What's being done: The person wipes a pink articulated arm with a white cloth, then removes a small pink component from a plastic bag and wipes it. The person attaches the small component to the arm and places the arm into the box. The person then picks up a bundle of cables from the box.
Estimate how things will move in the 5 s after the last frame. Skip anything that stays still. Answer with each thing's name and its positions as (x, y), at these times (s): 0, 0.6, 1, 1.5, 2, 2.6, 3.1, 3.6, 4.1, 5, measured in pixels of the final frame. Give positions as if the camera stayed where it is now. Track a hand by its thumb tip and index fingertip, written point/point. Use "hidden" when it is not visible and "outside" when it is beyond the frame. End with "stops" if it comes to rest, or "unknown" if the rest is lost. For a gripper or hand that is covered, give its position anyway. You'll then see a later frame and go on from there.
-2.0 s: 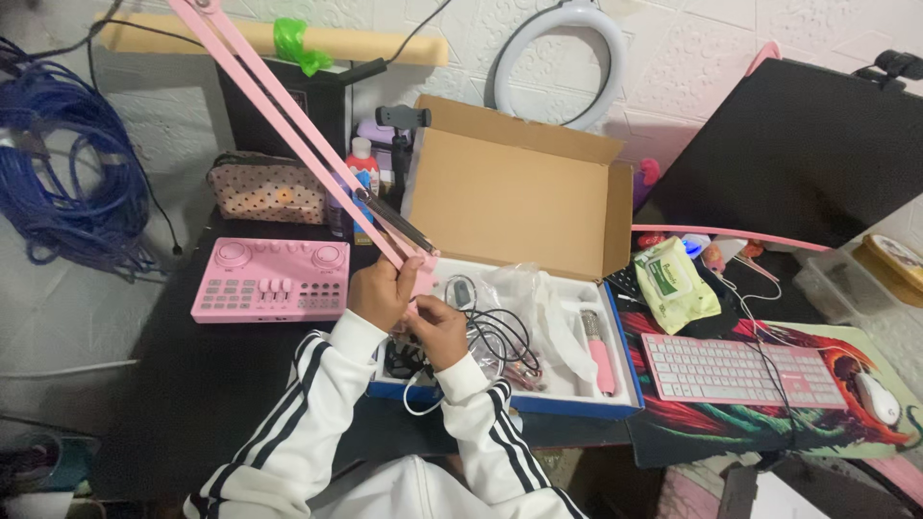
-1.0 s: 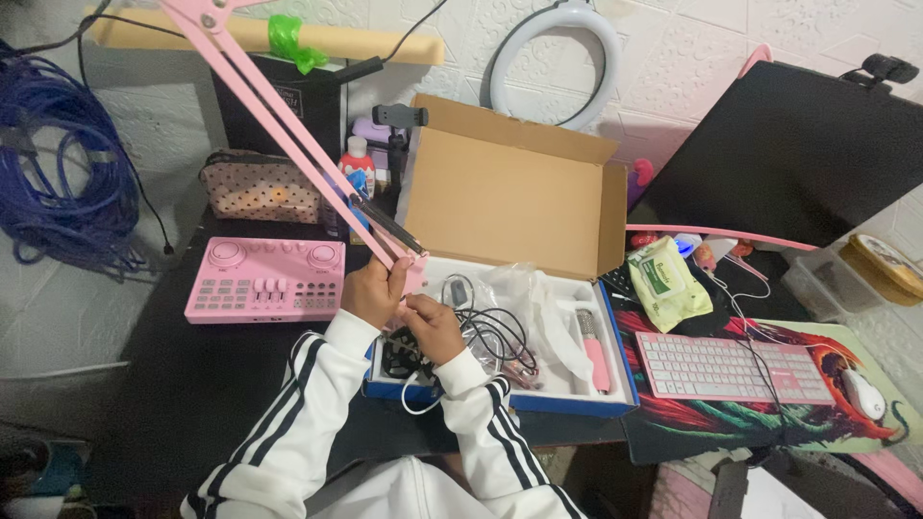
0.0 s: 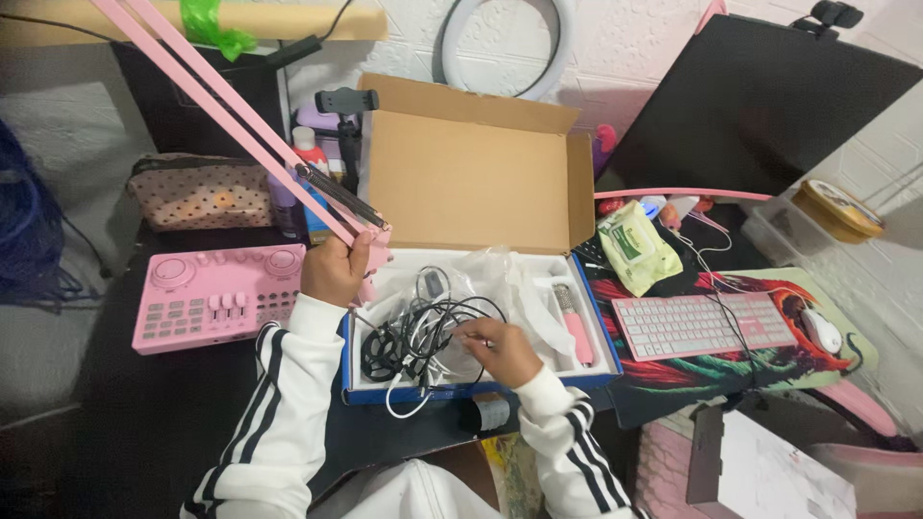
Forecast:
pink articulated microphone arm: (242, 123) (222, 134) (218, 131) (233, 135) stops
bundle of black and white cables: (440, 332) (434, 305) (425, 297) (426, 303) (435, 305) (422, 302) (429, 311) (435, 314) (427, 317) (427, 311)
right hand: (465, 343)/(458, 333) (460, 308)/(452, 293) (454, 312)/(442, 314) (463, 297)/(455, 293) (479, 344)/(463, 322) (442, 323)/(422, 315) (426, 323)/(428, 317) (433, 318)/(434, 319) (440, 311)/(437, 302) (502, 298)/(490, 285)

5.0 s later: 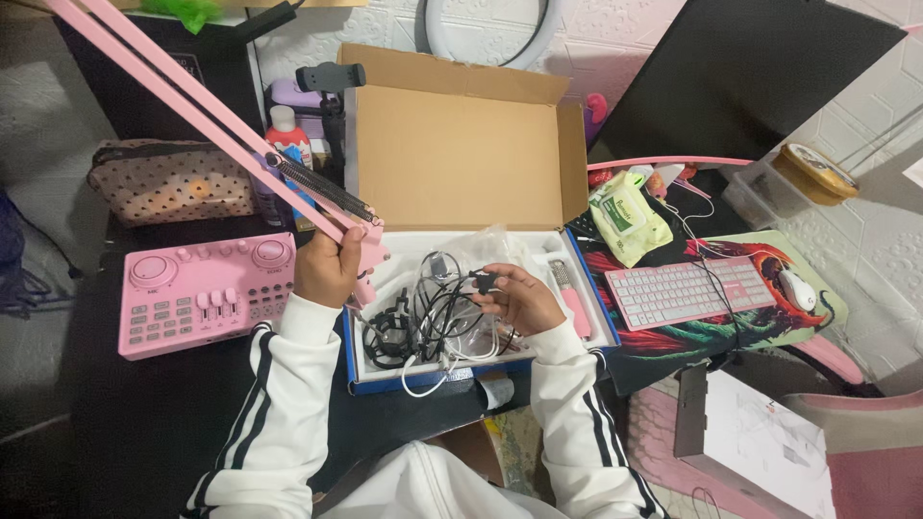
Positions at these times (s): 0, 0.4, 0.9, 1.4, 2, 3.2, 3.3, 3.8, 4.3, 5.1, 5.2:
bundle of black and white cables: (447, 311) (446, 313) (444, 314) (447, 313) (446, 312) (446, 283) (450, 276) (436, 266) stops
clear plastic bag: (493, 251) (493, 251) (493, 251) (493, 251) (493, 251) (459, 247) (459, 238) (453, 224) (475, 232) stops
right hand: (501, 282)/(488, 269) (484, 300)/(477, 284) (474, 311)/(468, 284) (489, 328)/(484, 299) (485, 322)/(482, 293) (445, 210)/(465, 227) (451, 198)/(472, 218) (447, 208)/(464, 178) (461, 267)/(452, 250) (459, 270)/(456, 270) (460, 277)/(459, 277)

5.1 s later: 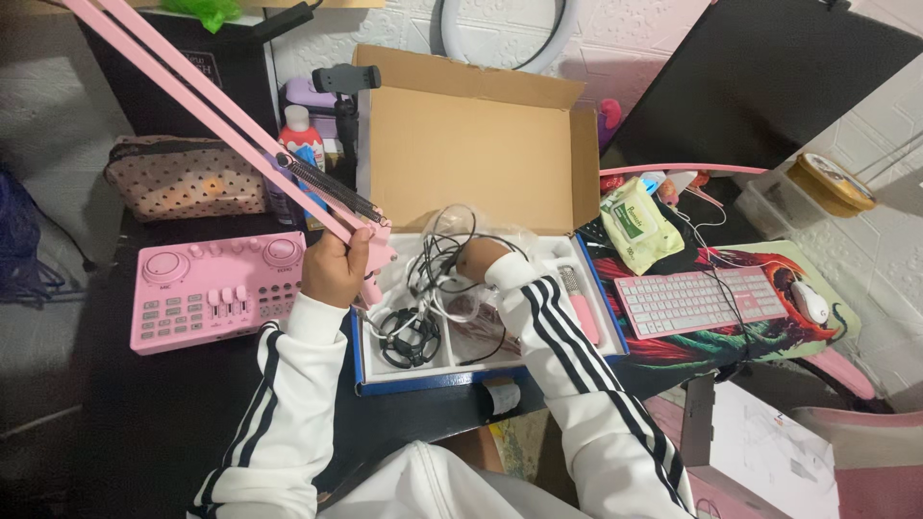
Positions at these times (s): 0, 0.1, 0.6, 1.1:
bundle of black and white cables: (447, 271) (444, 271) (450, 283) (455, 288)
right hand: (466, 270)/(464, 271) (468, 277)/(466, 278) (472, 287)/(474, 288) (470, 294)/(470, 286)

